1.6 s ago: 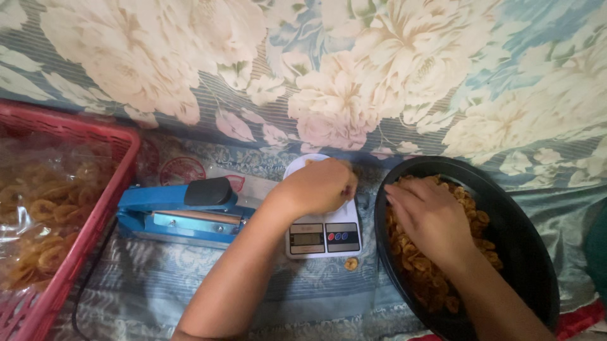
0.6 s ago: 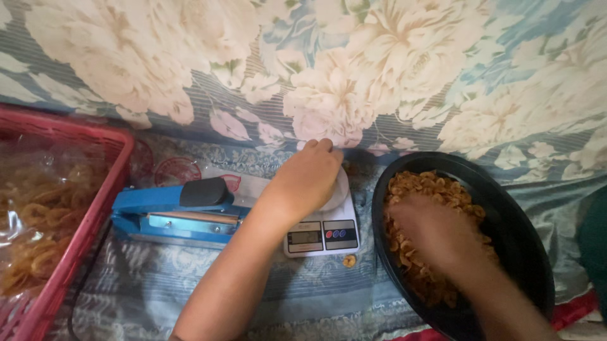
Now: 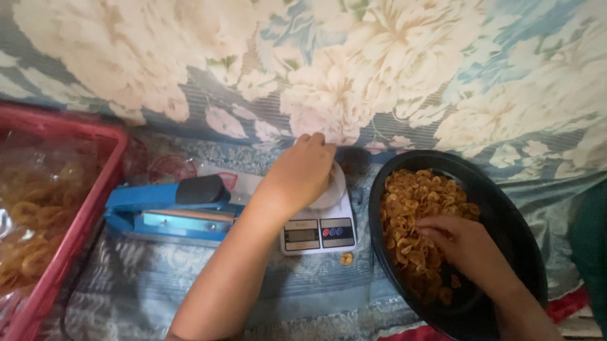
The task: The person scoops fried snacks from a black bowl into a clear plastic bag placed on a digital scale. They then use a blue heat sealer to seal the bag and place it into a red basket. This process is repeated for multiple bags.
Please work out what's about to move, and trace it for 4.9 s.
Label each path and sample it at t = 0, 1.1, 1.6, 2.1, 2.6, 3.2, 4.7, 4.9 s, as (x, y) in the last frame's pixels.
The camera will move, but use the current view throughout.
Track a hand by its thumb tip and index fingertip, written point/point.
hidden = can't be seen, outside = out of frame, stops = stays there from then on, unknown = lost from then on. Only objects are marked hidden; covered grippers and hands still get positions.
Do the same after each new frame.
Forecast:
clear plastic bag of fried snacks: hidden hidden hidden hidden hidden (345, 177) (351, 159) (356, 155)
left hand: (326, 172)/(328, 159) (326, 172)/(329, 158) (325, 175)/(327, 161) (324, 180)/(331, 160) (324, 175)/(333, 161) (351, 158)/(350, 139) (354, 138)/(355, 129) (356, 133)/(363, 112)
right hand: (423, 235)/(420, 226) (435, 220)/(438, 216) (351, 251)/(332, 234) (380, 235)/(361, 209) (354, 259)/(335, 224) (375, 174)/(364, 168) (378, 150)/(370, 127) (378, 145)/(369, 138)

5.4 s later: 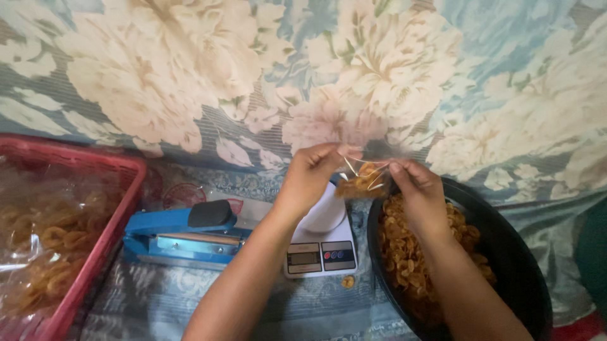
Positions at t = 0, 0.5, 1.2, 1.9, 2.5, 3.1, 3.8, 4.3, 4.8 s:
clear plastic bag of fried snacks: (363, 177) (361, 179) (352, 169) hidden hidden hidden (173, 222) (183, 221) (187, 223)
blue heat sealer: (186, 233) (186, 233) (186, 233) (186, 233) (186, 233) (186, 233) (164, 253) (175, 250) (171, 252)
left hand: (346, 151)/(355, 155) (350, 153)/(354, 158) (344, 147)/(346, 145) (226, 277)/(223, 257) (193, 276)/(184, 263) (194, 277)/(174, 266) (195, 275)/(172, 264) (191, 274)/(162, 265) (185, 263)/(189, 271)
right hand: (392, 166)/(380, 163) (394, 168)/(387, 160) (385, 149)/(378, 145) (233, 204)/(218, 195) (216, 273)/(187, 245) (185, 272)/(156, 244) (201, 238)/(176, 224) (221, 254)/(202, 236) (223, 256)/(198, 238)

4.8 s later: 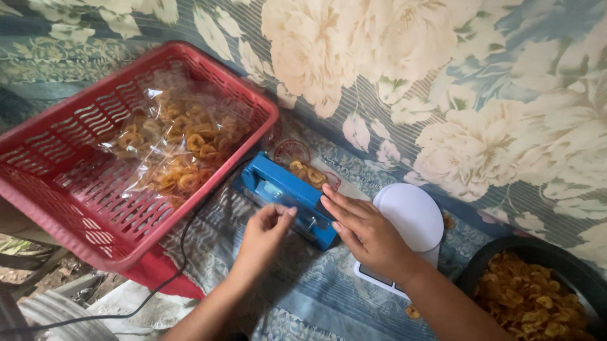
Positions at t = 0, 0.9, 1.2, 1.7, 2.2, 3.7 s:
right hand: (337, 226)/(322, 199) (340, 226)/(324, 199) (335, 216)/(321, 189) (332, 202)/(318, 180) (333, 218)/(318, 193) (333, 226)/(322, 202)

